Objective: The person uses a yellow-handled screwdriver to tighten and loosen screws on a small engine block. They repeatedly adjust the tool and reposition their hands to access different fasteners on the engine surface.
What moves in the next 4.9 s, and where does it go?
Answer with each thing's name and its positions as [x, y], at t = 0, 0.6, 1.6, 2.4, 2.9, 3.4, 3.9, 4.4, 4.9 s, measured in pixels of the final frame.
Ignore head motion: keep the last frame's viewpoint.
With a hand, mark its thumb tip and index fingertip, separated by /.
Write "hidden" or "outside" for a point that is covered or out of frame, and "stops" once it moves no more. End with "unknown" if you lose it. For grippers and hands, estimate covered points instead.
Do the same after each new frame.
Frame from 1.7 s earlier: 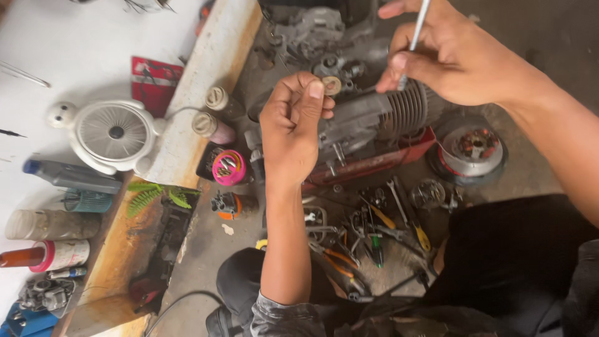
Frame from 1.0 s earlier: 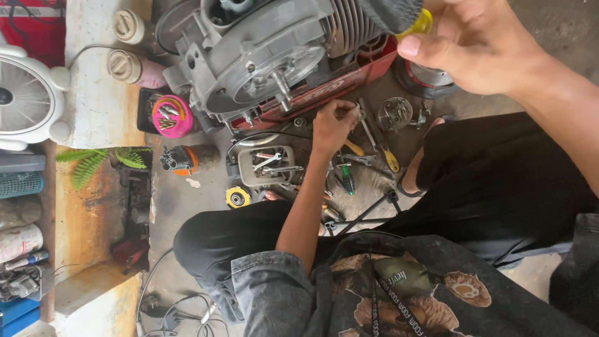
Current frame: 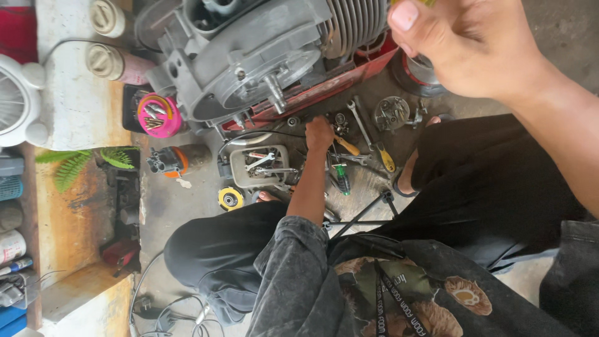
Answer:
yellow and black handled screwdriver: [419, 3] outside outside outside outside outside outside outside outside
left hand: [331, 126]/[327, 128] [342, 101]/[351, 92] outside outside outside outside outside outside outside
right hand: [404, 3]/[409, 37] outside outside outside outside outside outside outside outside

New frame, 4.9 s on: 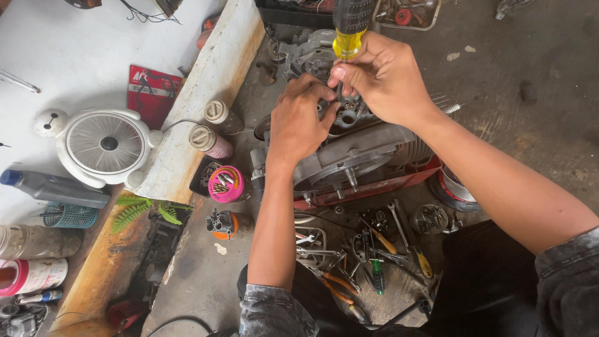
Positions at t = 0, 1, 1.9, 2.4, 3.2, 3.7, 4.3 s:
yellow and black handled screwdriver: [347, 45] [437, 30] [467, 158] [464, 145] [474, 103] [482, 71] [422, 45]
left hand: [335, 106]/[330, 99] [384, 139]/[383, 126] [436, 233]/[437, 229] [381, 221]/[380, 223] [373, 224]/[369, 231] [427, 235]/[420, 238] [359, 53]/[368, 54]
right hand: [335, 68]/[337, 67] [407, 68]/[423, 74] [462, 135]/[461, 156] [488, 130]/[467, 145] unknown

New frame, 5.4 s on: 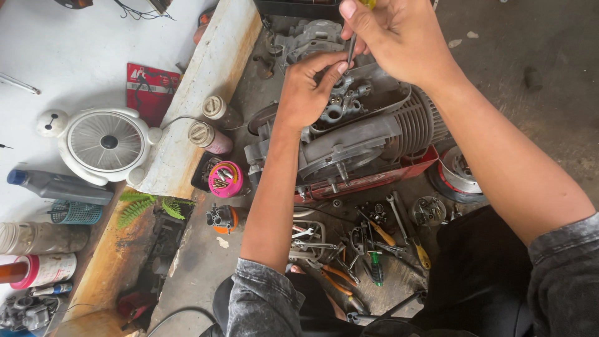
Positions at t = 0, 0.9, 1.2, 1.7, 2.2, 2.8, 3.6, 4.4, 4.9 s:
yellow and black handled screwdriver: [364, 5] [355, 11] [357, 10] [350, 10] [350, 7] [356, 5] [353, 7] [354, 3] [348, 12]
right hand: [345, 8]/[345, 17] [338, 34]/[343, 1] [342, 35]/[350, 34] [337, 38]/[353, 33] [337, 37]/[349, 32] [341, 35]/[360, 33] [347, 32]/[349, 36] [346, 31]/[340, 28] [343, 32]/[338, 37]

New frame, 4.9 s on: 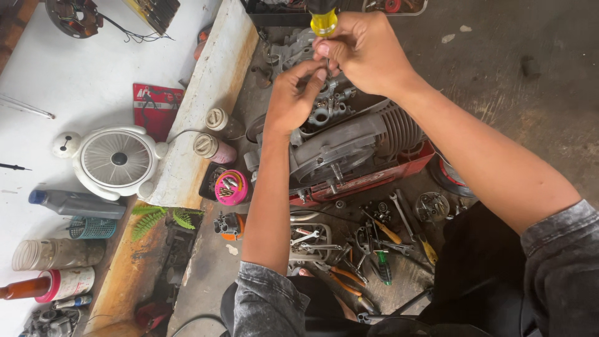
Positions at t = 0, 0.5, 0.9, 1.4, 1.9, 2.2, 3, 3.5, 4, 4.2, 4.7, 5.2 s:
yellow and black handled screwdriver: [324, 23] [338, 15] [331, 16] [325, 17] [331, 8] [340, 10] [326, 11] outside [331, 34] [329, 38] [326, 47] [335, 36]
left hand: [325, 73]/[334, 69] [322, 87]/[329, 67] [320, 86]/[329, 70] [316, 79]/[329, 70] [318, 78]/[332, 70] [318, 79]/[330, 70] [321, 82]/[330, 70] [319, 83]/[329, 69] [311, 76]/[321, 70] [312, 77]/[321, 71] [314, 80]/[319, 78] [311, 77]/[317, 76]
right hand: [322, 42]/[318, 47] [324, 42]/[328, 35] [321, 44]/[323, 39] [316, 46]/[325, 47] [322, 41]/[326, 38] [328, 40]/[336, 39] [327, 39]/[322, 45] [349, 18]/[337, 20] [333, 78]/[339, 61] [333, 76]/[346, 61] [334, 79]/[332, 66] [334, 68]/[332, 57]

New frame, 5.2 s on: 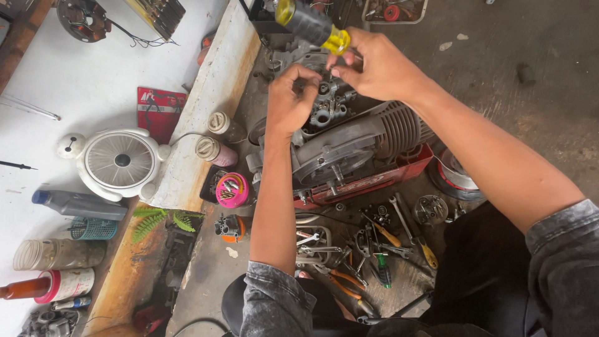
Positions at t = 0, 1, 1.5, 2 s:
yellow and black handled screwdriver: [336, 41] [392, 145] hidden hidden
long thin metal screw: [324, 79] [394, 202] hidden hidden
left hand: [313, 80]/[318, 79] [386, 198]/[387, 191] [389, 216]/[389, 212] [368, 214]/[368, 216]
right hand: [335, 72]/[333, 61] [386, 178]/[401, 179] unknown

